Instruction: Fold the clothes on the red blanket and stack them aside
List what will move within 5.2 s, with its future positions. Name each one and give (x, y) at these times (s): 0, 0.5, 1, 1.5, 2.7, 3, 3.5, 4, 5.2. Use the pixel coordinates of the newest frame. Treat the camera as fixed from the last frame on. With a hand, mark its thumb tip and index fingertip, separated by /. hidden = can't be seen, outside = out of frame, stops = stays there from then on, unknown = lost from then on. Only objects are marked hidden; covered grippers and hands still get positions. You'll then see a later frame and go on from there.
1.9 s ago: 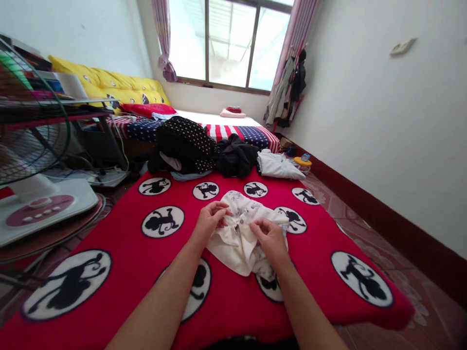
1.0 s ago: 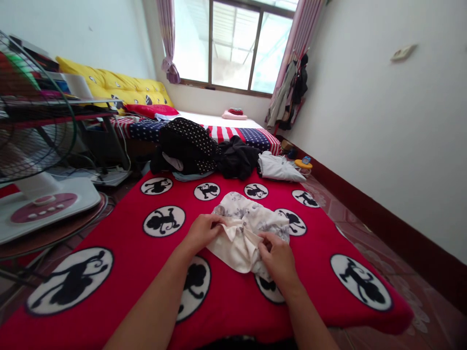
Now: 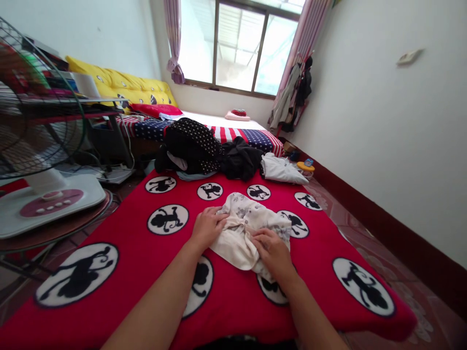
white floral shirt: (247, 231) (248, 234) (248, 230) (240, 228) (224, 230) (224, 229) (223, 229) (225, 230) (217, 249)
left hand: (225, 219)/(229, 215) (221, 221)/(212, 225) (227, 205)/(227, 200) (235, 204)/(237, 196) (188, 198)/(189, 193) (192, 204)/(194, 206) (193, 204)/(192, 202) (204, 214)/(201, 201) (206, 211)/(205, 203)
right hand: (254, 238)/(250, 243) (262, 209)/(262, 210) (268, 216)/(274, 218) (264, 253)/(260, 252) (264, 235)/(264, 237) (254, 218)/(259, 208) (258, 213)/(257, 214) (259, 211)/(258, 211) (226, 207)/(231, 191)

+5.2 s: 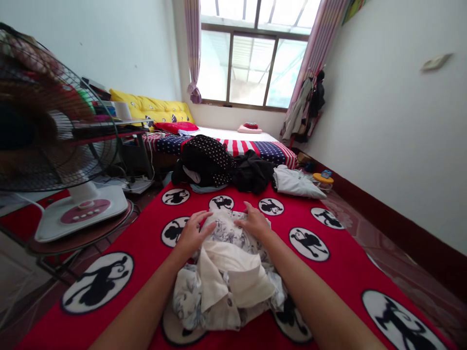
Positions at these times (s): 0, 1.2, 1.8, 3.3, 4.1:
white floral shirt: (228, 267) (277, 241) (277, 240) (268, 244) (268, 244)
left hand: (217, 226)/(216, 217) (226, 238)/(235, 228) (238, 230)/(242, 228) (267, 224)/(267, 217) (270, 236)/(271, 235)
right hand: (237, 221)/(243, 204) (276, 258)/(272, 245) (243, 255)/(237, 257) (322, 245)/(321, 242) (323, 244)/(322, 242)

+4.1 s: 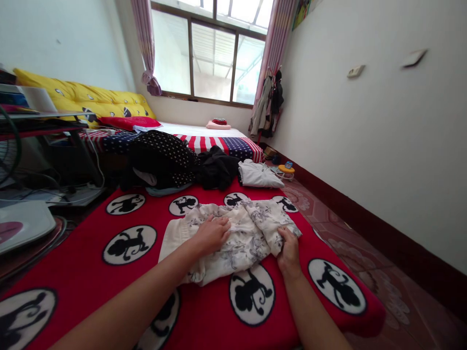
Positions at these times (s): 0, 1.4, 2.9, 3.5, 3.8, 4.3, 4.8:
white floral shirt: (231, 238) (224, 236) (218, 245) (220, 242) (220, 244) (219, 246) (217, 248)
left hand: (232, 230)/(233, 229) (190, 226)/(182, 207) (210, 236)/(209, 211) (221, 253)/(212, 223) (221, 254)/(209, 222) (209, 212)/(210, 204) (209, 207)/(200, 212)
right hand: (277, 229)/(277, 227) (191, 261)/(181, 250) (257, 244)/(254, 242) (246, 207)/(248, 203) (251, 206)/(252, 207) stops

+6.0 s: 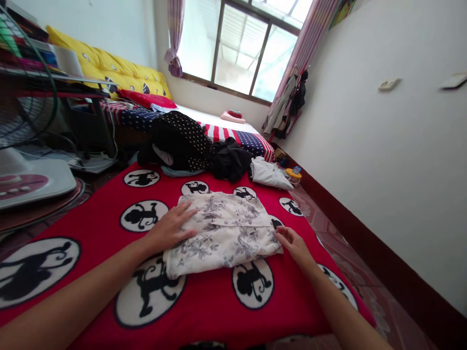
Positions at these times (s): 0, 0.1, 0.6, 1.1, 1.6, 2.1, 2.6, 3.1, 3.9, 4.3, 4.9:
white floral shirt: (223, 231) (223, 230) (224, 231) (223, 232) (223, 231) (225, 231) (225, 233) (221, 234) (239, 118) (219, 216) (233, 223)
left hand: (198, 230)/(199, 210) (192, 227)/(191, 208) (190, 224)/(191, 208) (190, 224)/(191, 208) (190, 224)/(191, 209) (188, 216)/(179, 195) (197, 222)/(194, 202) (193, 218)/(186, 200) (188, 130)/(162, 78) (178, 218)/(188, 214) (198, 222)/(205, 225)
right hand: (276, 232)/(276, 228) (275, 234)/(276, 232) (280, 253)/(282, 248) (280, 248)/(283, 252) (289, 251)/(288, 251) (264, 232)/(271, 225) (227, 232)/(229, 216) (256, 221)/(261, 217) (278, 157)/(280, 149) (255, 218)/(255, 214) (270, 204)/(275, 202)

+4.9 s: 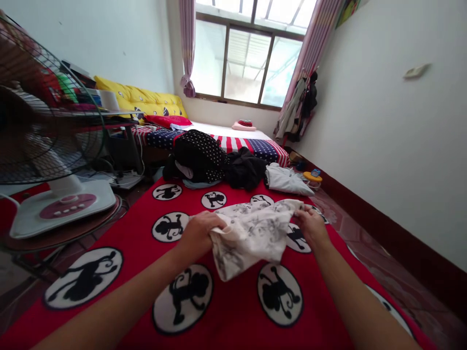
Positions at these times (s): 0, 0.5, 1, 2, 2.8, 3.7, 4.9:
white floral shirt: (253, 234) (262, 259) (262, 250) (298, 160) (291, 179) stops
left hand: (220, 234)/(227, 237) (233, 238)/(232, 232) (243, 243)/(242, 236) (287, 161)/(283, 159) (273, 219)/(274, 220) (257, 249)/(258, 249) (255, 250)/(259, 250)
right hand: (289, 213)/(295, 210) (294, 251)/(285, 251) (263, 270)/(261, 255) (312, 162)/(313, 161) (306, 217)/(304, 213) (295, 233)/(291, 229) (295, 233)/(291, 230)

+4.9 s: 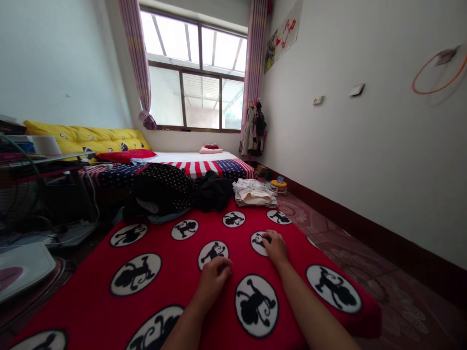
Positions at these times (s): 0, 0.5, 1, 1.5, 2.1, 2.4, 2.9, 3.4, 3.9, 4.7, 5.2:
left hand: (230, 267)/(234, 267) (231, 268)/(234, 267) (230, 268)/(234, 267) (230, 268)/(234, 267) (231, 268)/(235, 267) (231, 268)/(235, 267) (231, 266)/(235, 266) (231, 267)/(235, 267) (230, 267)/(235, 267) (230, 270)/(236, 268) (181, 208)/(188, 197)

